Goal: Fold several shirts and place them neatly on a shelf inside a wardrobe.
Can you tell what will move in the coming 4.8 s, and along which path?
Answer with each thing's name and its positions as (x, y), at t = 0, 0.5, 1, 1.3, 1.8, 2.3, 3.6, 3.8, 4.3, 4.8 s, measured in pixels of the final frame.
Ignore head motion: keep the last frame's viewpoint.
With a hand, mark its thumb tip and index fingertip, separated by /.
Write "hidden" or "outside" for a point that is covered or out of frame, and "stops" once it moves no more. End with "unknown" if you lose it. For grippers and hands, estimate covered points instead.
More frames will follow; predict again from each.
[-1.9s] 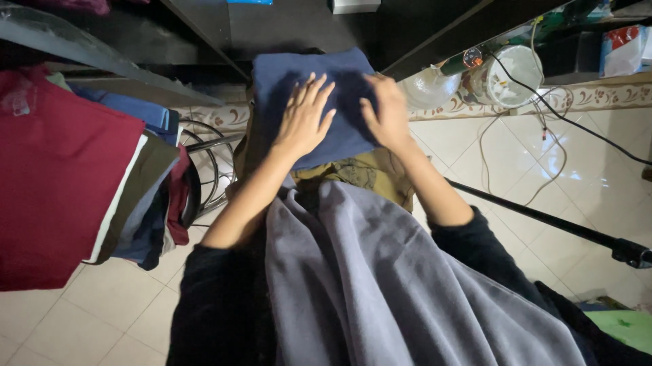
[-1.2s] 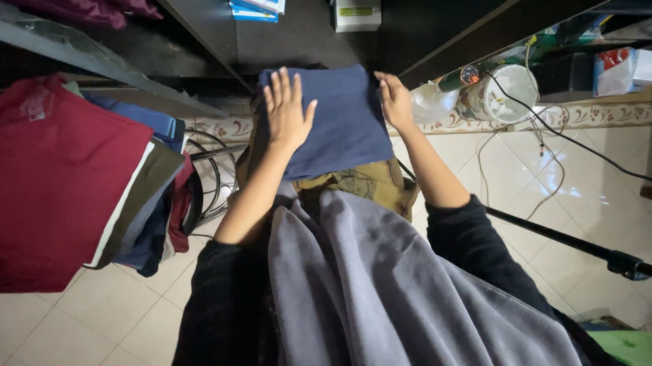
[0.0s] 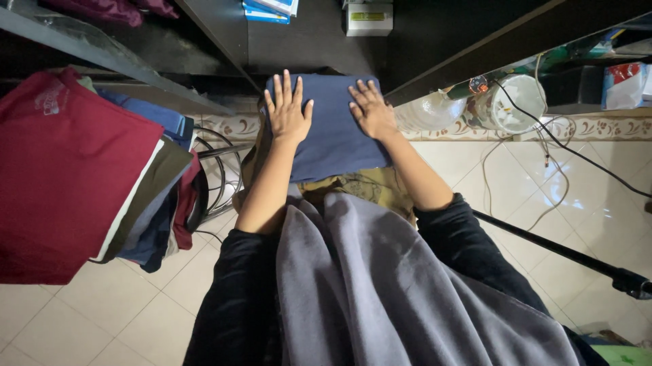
navy blue Adidas T-shirt: (328, 126) (336, 119) (338, 117) (338, 114) (332, 100) (354, 126) (337, 139) (340, 138) (341, 137) (334, 128)
left hand: (312, 101)/(298, 75) (292, 106)/(266, 92) (289, 107)/(271, 94) (285, 106)/(273, 94) (283, 121)/(276, 80) (281, 140)/(293, 123) (299, 124)/(276, 108) (306, 102)/(283, 101) (297, 102)/(289, 96) (301, 130)/(284, 125)
right hand: (352, 103)/(352, 84) (314, 163)/(307, 127) (306, 176)/(291, 137) (307, 161)/(295, 127) (359, 111)/(356, 90) (414, 107)/(406, 84) (376, 119)/(398, 102) (376, 104)/(389, 104) (385, 109)/(394, 107) (314, 74)/(298, 68)

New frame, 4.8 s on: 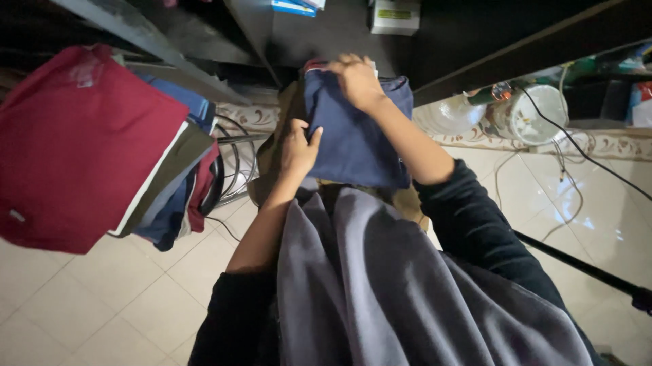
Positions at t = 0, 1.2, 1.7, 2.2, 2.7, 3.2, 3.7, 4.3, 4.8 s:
navy blue Adidas T-shirt: (354, 130) (347, 124) (362, 129) (359, 131) (360, 136) (369, 111) (367, 46) outside outside
left hand: (321, 129)/(304, 123) (333, 108)/(324, 81) (341, 111)/(325, 80) (328, 123)/(304, 102) (330, 123)/(311, 121) (331, 104)/(311, 67) (299, 51)/outside outside outside
right hand: (339, 74)/(324, 68) (350, 107)/(351, 84) (392, 110)/(400, 87) (401, 140)/(412, 120) (396, 130)/(399, 133) (408, 110)/(411, 100) (429, 50)/(430, 23) outside outside

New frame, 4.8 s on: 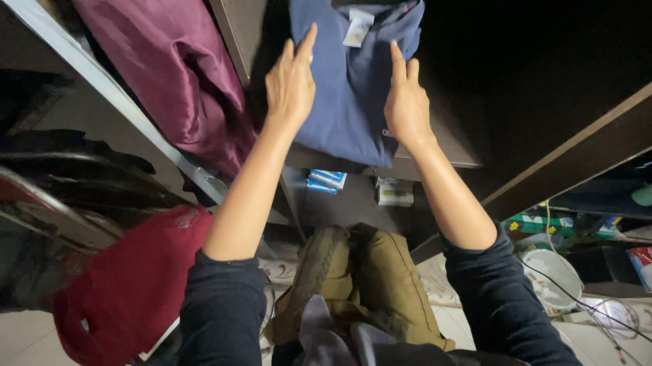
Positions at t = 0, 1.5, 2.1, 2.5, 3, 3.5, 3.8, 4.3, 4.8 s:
navy blue Adidas T-shirt: (348, 79) (341, 73) (335, 74) (329, 86) (330, 85) (330, 128) stops
left hand: (305, 62)/(312, 25) (333, 71)/(319, 43) (318, 81)/(308, 59) (304, 115)/(283, 88) (336, 130)/(324, 97) (323, 174)/(307, 141) (342, 220)/(328, 190) (352, 244)/(338, 216) (347, 271)/(336, 245)
right hand: (398, 87)/(397, 42) (345, 73)/(350, 51) (351, 93)/(351, 70) (370, 114)/(377, 91) (350, 139)/(347, 106) (382, 169)/(389, 141) (394, 216)/(400, 185) (401, 253)/(407, 225) (384, 282)/(385, 254)

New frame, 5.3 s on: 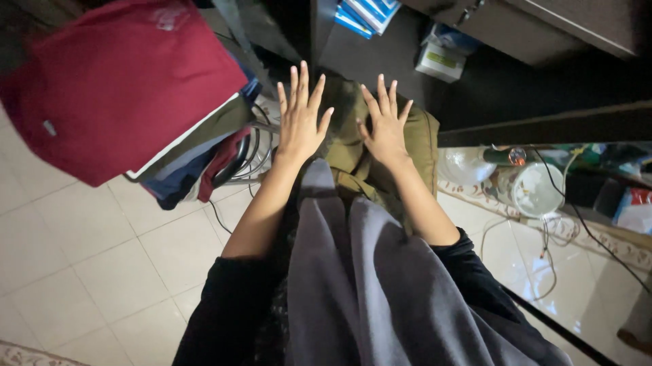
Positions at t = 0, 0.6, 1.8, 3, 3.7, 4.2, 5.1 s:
dark red T-shirt: (122, 86) (122, 86) (150, 69) (156, 5) (363, 61) (392, 137) (381, 165)
left hand: (332, 109)/(321, 73) (154, 115)/(120, 93) (102, 91)/(78, 86) (16, 74)/outside (295, 79)/(278, 44) (413, 134)/(427, 91) (433, 159)/(427, 143)
right hand: (359, 122)/(364, 86) (233, 99)/(206, 58) (199, 125)/(145, 58) outside (356, 51)/(476, 2) (438, 133)/(448, 121) (423, 162)/(427, 156)

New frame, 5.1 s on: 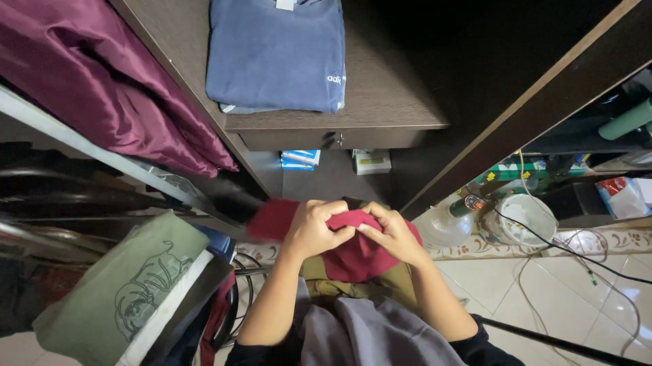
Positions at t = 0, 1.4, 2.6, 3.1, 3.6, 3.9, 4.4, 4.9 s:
dark red T-shirt: (351, 242) (371, 234) (403, 231) (401, 235) (356, 234) (383, 244) (397, 213) (383, 230)
left hand: (353, 226)/(342, 217) (356, 224)/(352, 207) (334, 202)/(334, 185) (329, 212)/(337, 197) (367, 228)/(380, 208) (358, 234)/(356, 210) (331, 234)/(320, 194) (270, 224)/(267, 204)
right hand: (360, 229)/(361, 222) (401, 210)/(398, 204) (466, 180)/(463, 187) (492, 191)/(489, 197) (385, 233)/(379, 210) (394, 228)/(389, 226) (493, 184)/(489, 182) (566, 190)/(565, 180)

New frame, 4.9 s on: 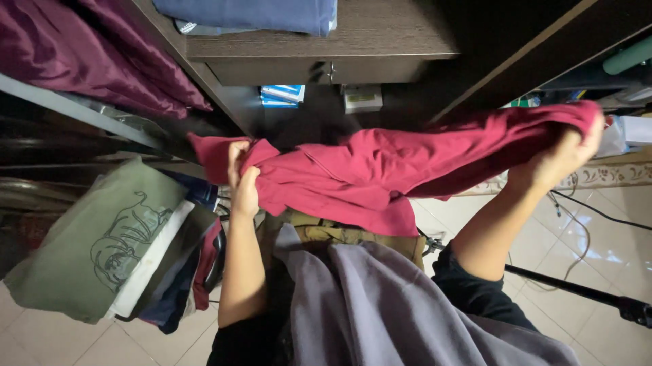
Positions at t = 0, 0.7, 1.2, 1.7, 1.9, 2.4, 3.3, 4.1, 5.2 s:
dark red T-shirt: (382, 171) (325, 162) (349, 142) (362, 135) (371, 123) (356, 108) (436, 117) (389, 163) (455, 159)
left hand: (257, 168)/(252, 147) (283, 168)/(264, 129) (317, 154)/(292, 108) (304, 123)/(306, 113) (314, 113)/(299, 77) (284, 113)/(281, 82) (338, 156)/(337, 131) (383, 183)/(382, 165) (370, 177)/(357, 149)
right hand: (586, 121)/(587, 109) (340, 206)/(349, 190) (406, 137)/(403, 130) (403, 127)/(412, 112) (449, 103)/(455, 94) (413, 117)/(446, 75) (480, 110)/(520, 84) (423, 173)/(421, 162) (508, 153)/(526, 144)

